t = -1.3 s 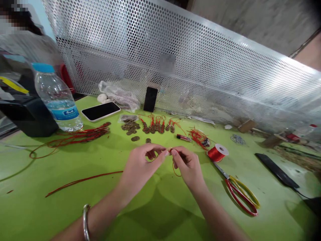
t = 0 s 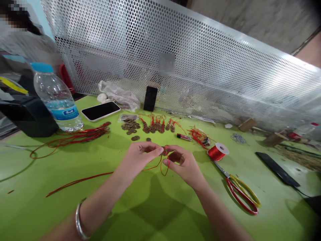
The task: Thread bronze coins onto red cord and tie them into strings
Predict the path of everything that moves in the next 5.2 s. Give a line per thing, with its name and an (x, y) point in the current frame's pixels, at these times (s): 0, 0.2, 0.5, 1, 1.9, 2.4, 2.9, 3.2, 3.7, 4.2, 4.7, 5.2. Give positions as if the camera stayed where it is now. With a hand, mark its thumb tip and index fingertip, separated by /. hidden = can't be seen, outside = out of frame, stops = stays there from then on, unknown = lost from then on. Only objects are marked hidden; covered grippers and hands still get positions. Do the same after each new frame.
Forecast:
red cord: (162, 165) (164, 167) (165, 168) (163, 168) (172, 150) (176, 147) (170, 155) (164, 161) (166, 159) (169, 164) (166, 158) (166, 163)
left hand: (165, 150)/(164, 152) (166, 152)/(165, 157) (167, 153)/(167, 159) (166, 154)/(165, 159) (161, 148)/(160, 153) (161, 146)/(158, 152) (162, 149)/(161, 153) (164, 150)/(162, 155) stops
right hand: (162, 161)/(163, 152) (160, 162)/(160, 157) (161, 163)/(160, 155) (160, 162)/(162, 158) (194, 144)/(197, 141) (217, 142)/(221, 138) (181, 150)/(177, 148) (170, 154)/(168, 158) (161, 159)/(159, 158) (165, 155)/(163, 159) (166, 155)/(166, 158) (167, 157)/(164, 153)

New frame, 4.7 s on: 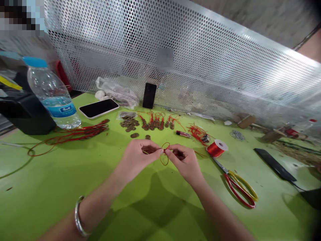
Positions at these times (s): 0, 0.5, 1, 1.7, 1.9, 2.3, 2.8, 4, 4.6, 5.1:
red cord: (165, 155) (165, 159) (168, 154) (171, 163) (171, 160) (171, 157) (172, 158) (167, 154) (159, 156) (145, 158)
bronze coin: (164, 151) (163, 150) (164, 152) (168, 160) (167, 159) (166, 156) (164, 158) (163, 154) (155, 155) (138, 158)
left hand: (164, 151)/(163, 153) (164, 151)/(162, 153) (166, 151)/(162, 154) (173, 158)/(168, 162) (171, 155)/(166, 161) (169, 153)/(165, 158) (167, 153)/(162, 159) (166, 152)/(162, 157) (157, 154)/(152, 159) (142, 158)/(137, 161)
right hand: (165, 152)/(165, 154) (166, 154)/(163, 150) (164, 156)/(166, 155) (167, 167)/(171, 164) (167, 164)/(170, 162) (169, 159)/(168, 157) (172, 158)/(168, 162) (174, 156)/(167, 158) (161, 159)/(157, 156) (145, 160)/(142, 159)

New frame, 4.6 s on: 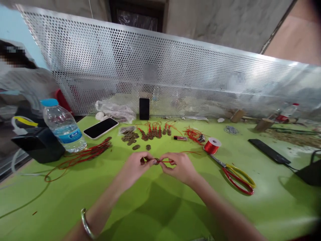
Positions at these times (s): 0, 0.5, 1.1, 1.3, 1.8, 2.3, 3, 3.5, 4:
red cord: (160, 161) (148, 166) (133, 169) (142, 183) (138, 193) (139, 181) (149, 173) (146, 177) (146, 177)
bronze coin: (156, 161) (142, 166) (98, 170) (134, 189) (131, 179) (138, 156) (136, 157) stops
left hand: (157, 160)/(155, 166) (145, 165)/(142, 169) (102, 172)/(99, 173) (136, 189)/(135, 188) (134, 180)/(131, 183) (142, 155)/(142, 159) stops
right hand: (162, 164)/(159, 162) (149, 167)/(146, 167) (168, 159)/(168, 161) (152, 169)/(152, 170) (142, 167)/(143, 169) (145, 149)/(144, 151) (150, 148)/(149, 148) (149, 146)/(148, 147) (146, 150)/(145, 150)

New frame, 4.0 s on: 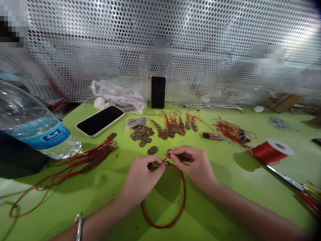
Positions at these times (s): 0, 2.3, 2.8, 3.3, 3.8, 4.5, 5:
red cord: (178, 211) (215, 171) (190, 177) (217, 159) (218, 162) (219, 164) (225, 170)
bronze coin: (153, 167) (165, 168) (167, 171) (172, 173) (171, 177) (174, 174) (173, 177)
bronze coin: hidden (172, 166) (174, 170) (178, 172) (177, 175) (179, 172) (180, 176)
left hand: (166, 164)/(165, 172) (170, 165)/(160, 171) (173, 168)/(161, 173) (174, 173)/(167, 179) (171, 172)/(169, 180) (172, 172)/(172, 178) (175, 174)/(173, 179)

